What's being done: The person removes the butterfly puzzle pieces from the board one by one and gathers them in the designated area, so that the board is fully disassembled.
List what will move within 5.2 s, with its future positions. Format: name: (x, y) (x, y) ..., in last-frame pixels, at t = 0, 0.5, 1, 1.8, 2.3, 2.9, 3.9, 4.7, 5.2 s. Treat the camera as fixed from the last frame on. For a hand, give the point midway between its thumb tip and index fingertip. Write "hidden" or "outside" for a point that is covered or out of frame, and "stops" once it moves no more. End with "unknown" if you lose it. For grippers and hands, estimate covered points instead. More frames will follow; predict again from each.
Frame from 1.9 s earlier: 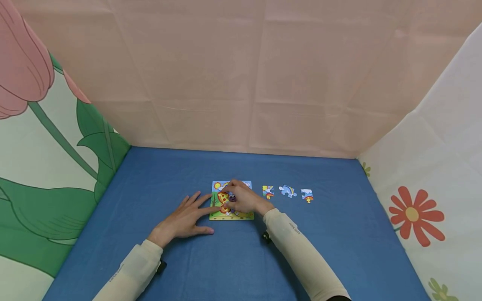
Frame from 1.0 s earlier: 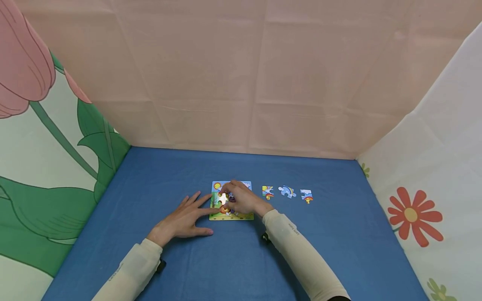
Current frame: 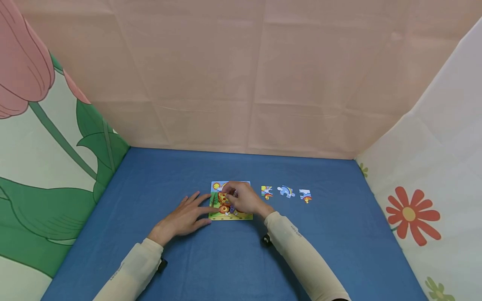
green puzzle piece with yellow spotted wing: (220, 198) (229, 196) (254, 197) (269, 208) (268, 208) (269, 209) hidden hidden hidden
right hand: (220, 195) (229, 194) (254, 193) (270, 205) (268, 205) (268, 205) (233, 199) (228, 200) (227, 200)

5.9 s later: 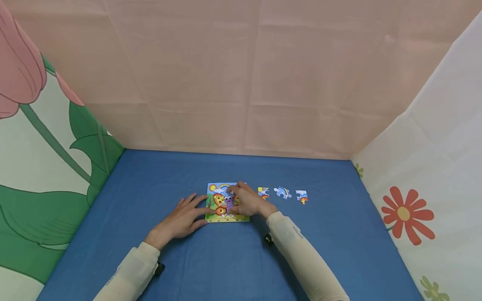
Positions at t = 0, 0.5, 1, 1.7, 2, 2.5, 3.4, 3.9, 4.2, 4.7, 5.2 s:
purple butterfly face puzzle piece: (229, 201) (229, 200) (229, 200) (229, 198) (229, 198) (231, 198) (272, 201) (285, 210) stops
right hand: (223, 201) (223, 201) (226, 196) (227, 194) (228, 196) (232, 192) (271, 197) (285, 203) stops

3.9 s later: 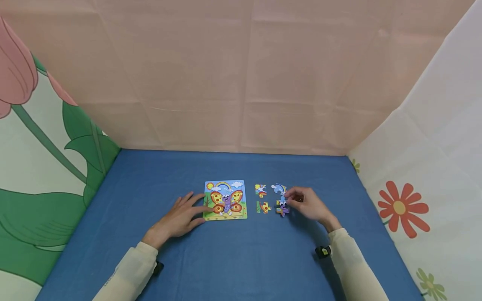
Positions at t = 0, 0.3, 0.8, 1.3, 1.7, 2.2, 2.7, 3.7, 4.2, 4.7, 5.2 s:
right hand: (282, 200) (282, 200) (282, 200) (281, 201) (278, 198) (259, 195) (238, 197) (233, 202) stops

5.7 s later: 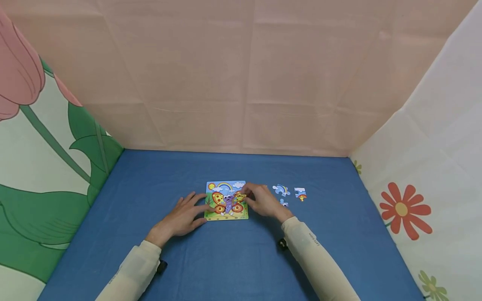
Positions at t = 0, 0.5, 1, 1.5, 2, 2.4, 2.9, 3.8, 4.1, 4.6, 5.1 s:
yellow, purple and green wing puzzle piece: (239, 198) (240, 197) (255, 195) (277, 199) (299, 206) (303, 207) stops
right hand: (239, 197) (242, 196) (255, 196) (278, 198) (300, 205) (304, 206) (305, 206) (291, 200) (279, 198) (260, 199) (235, 204)

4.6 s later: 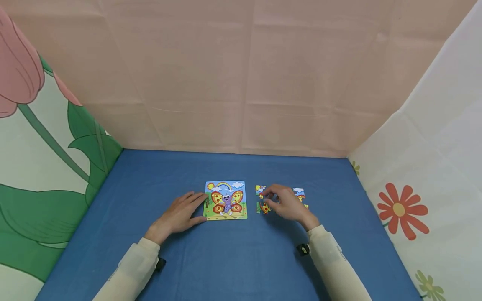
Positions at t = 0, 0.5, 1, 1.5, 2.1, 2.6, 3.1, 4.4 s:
right hand: (259, 199) (234, 203) (216, 207) (211, 207) (209, 209) (209, 209) (209, 208) (210, 204)

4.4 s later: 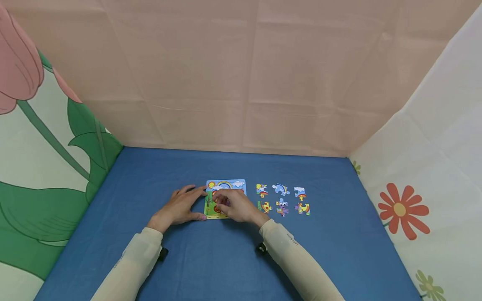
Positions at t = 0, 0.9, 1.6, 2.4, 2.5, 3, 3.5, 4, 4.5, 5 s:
green corner puzzle piece with orange wing: (214, 209) (242, 211) (263, 225) (265, 226) stops
right hand: (211, 203) (242, 207) (263, 219) (263, 221) (262, 220) (262, 218) (253, 211) (236, 207) (223, 207) (220, 208)

